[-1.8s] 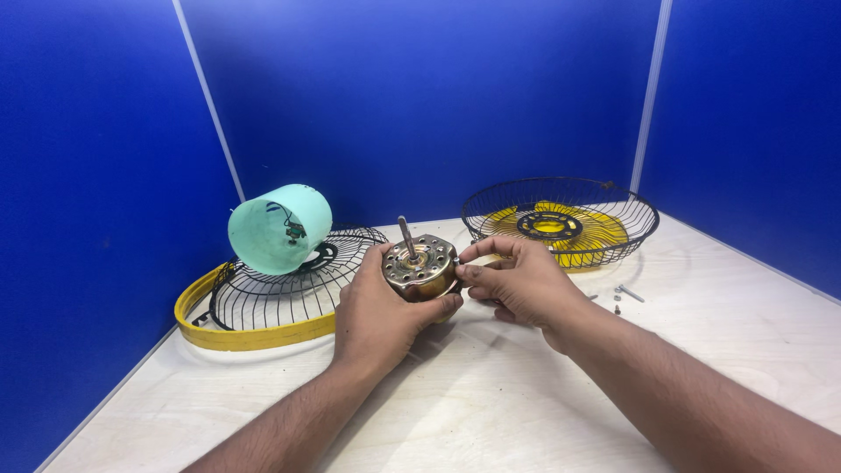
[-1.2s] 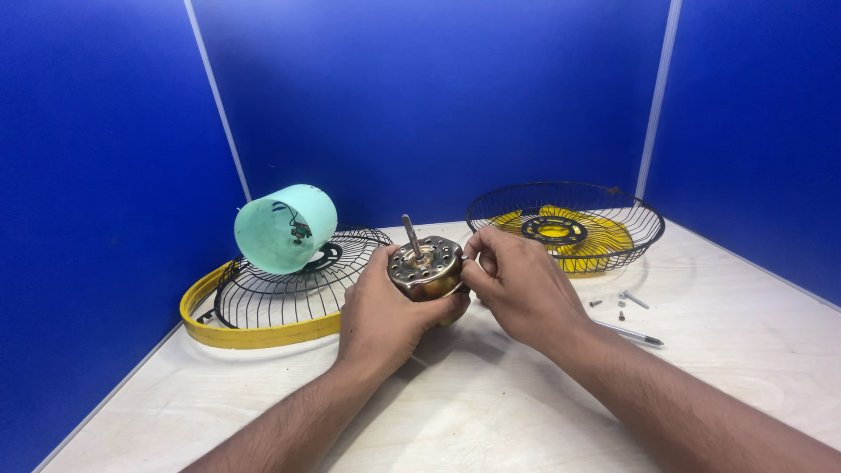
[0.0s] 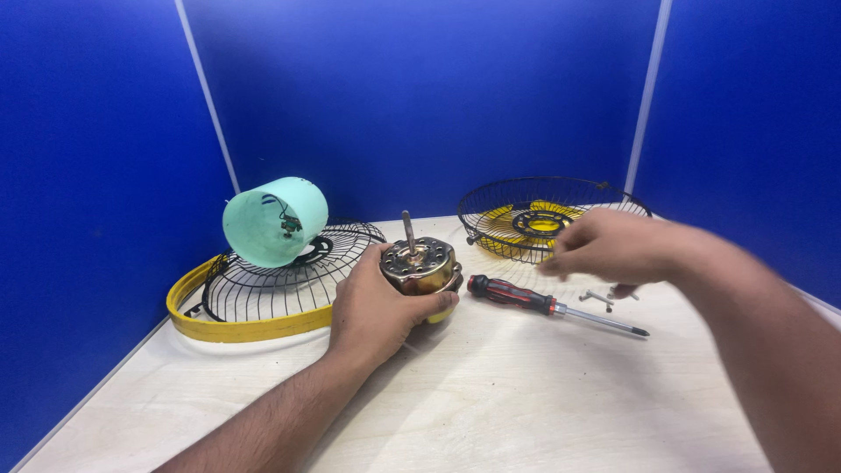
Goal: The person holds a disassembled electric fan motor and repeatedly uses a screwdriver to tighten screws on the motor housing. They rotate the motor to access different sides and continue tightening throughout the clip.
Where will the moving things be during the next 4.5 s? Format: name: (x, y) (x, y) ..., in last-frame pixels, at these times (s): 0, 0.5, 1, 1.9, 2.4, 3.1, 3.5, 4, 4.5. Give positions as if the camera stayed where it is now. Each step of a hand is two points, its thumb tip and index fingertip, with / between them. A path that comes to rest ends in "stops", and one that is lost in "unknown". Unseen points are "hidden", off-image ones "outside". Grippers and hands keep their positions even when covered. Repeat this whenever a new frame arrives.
metal fan motor: (420, 269) (440, 285) (430, 290) stops
red and black screwdriver: (541, 304) (541, 304) (493, 288) (547, 185) (534, 191) (467, 184) (477, 187) (469, 188) (470, 189)
left hand: (453, 301)/(402, 258) (444, 278)/(410, 261) (432, 269)/(393, 276) (460, 310)/(404, 260) (459, 309)/(403, 259) (453, 310)/(411, 270) stops
right hand: (545, 272)/(569, 282) (472, 322)/(475, 286) (500, 297)/(499, 264) (572, 146)/(557, 153) (554, 156)/(548, 158) (452, 172)/(468, 145) (483, 169)/(481, 127) (475, 130)/(466, 150) (458, 131)/(462, 142)

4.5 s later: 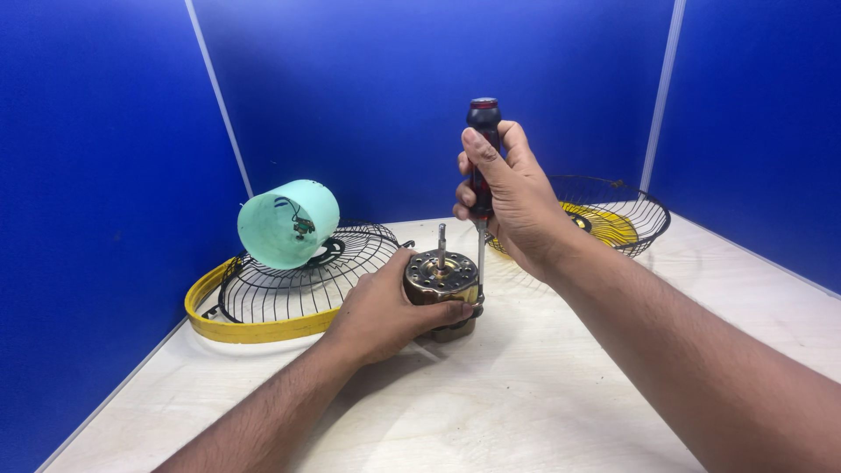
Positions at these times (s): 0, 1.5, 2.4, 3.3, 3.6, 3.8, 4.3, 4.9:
right hand: (469, 132)/(474, 143) (483, 132)/(476, 142) (468, 134)/(476, 138) (514, 135)/(464, 145) (498, 140)/(488, 156) (510, 124)/(457, 134) (508, 128)/(463, 146) (516, 123)/(479, 147)

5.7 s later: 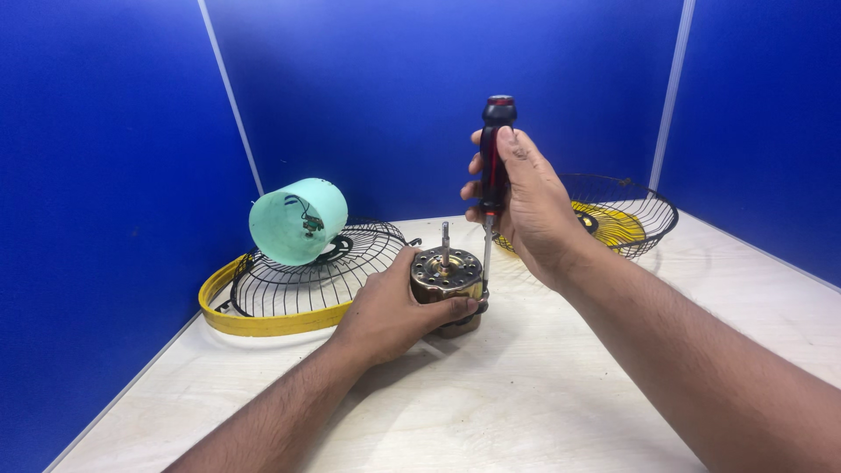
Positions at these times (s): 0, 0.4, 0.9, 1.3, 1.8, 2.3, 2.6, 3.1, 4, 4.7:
metal fan motor: (447, 285) (447, 286) (417, 247) (425, 250) stops
red and black screwdriver: (493, 188) (517, 164) (493, 284) (582, 309) stops
left hand: (471, 306)/(426, 270) (472, 307)/(429, 273) (396, 228)/(410, 257) (407, 229)/(440, 257) (401, 227)/(428, 261) (403, 230)/(429, 267) (409, 230)/(440, 264) stops
right hand: (508, 130)/(474, 147) (550, 98)/(502, 116) (502, 283)/(499, 273) (492, 279)/(492, 256) (440, 259)/(441, 212) (437, 258)/(448, 223) (448, 238)/(456, 227) stops

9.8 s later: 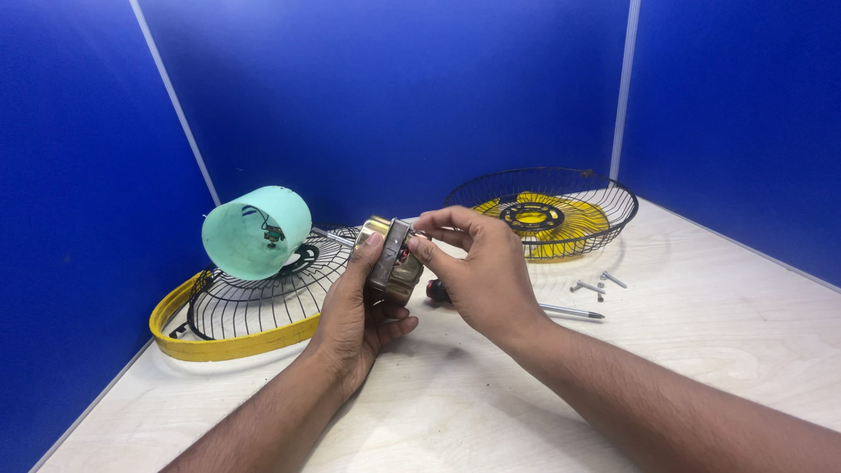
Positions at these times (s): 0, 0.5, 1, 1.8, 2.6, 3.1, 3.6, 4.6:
right hand: (410, 243)/(417, 223) (413, 240)/(430, 219) (413, 244)/(422, 231) (411, 242)/(430, 220) (415, 247)/(423, 235) (415, 245)/(416, 237) (415, 244)/(417, 227) (430, 237)/(422, 239)

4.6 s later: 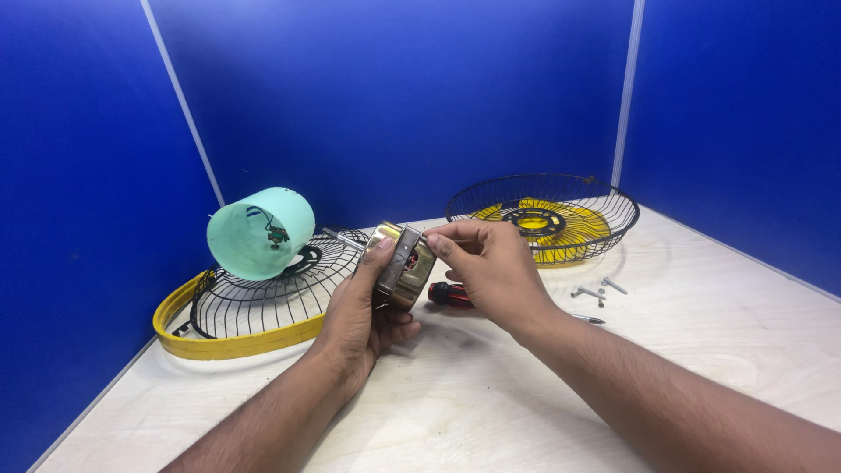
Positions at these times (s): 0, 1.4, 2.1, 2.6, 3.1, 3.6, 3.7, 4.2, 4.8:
left hand: (384, 242)/(407, 275) (388, 242)/(403, 282) (387, 243)/(403, 280) (389, 243)/(399, 279) (390, 243)/(397, 277) (395, 242)/(399, 275) (394, 241)/(399, 274) (391, 245)/(392, 278) (398, 244)/(389, 275)
right hand: (432, 239)/(424, 241) (451, 249)/(457, 254) (448, 256)/(454, 263) (446, 261)/(454, 265) (446, 259)/(452, 261) (491, 453)/(489, 404) outside/(452, 419) (459, 439)/(408, 407) (509, 272)/(493, 255)

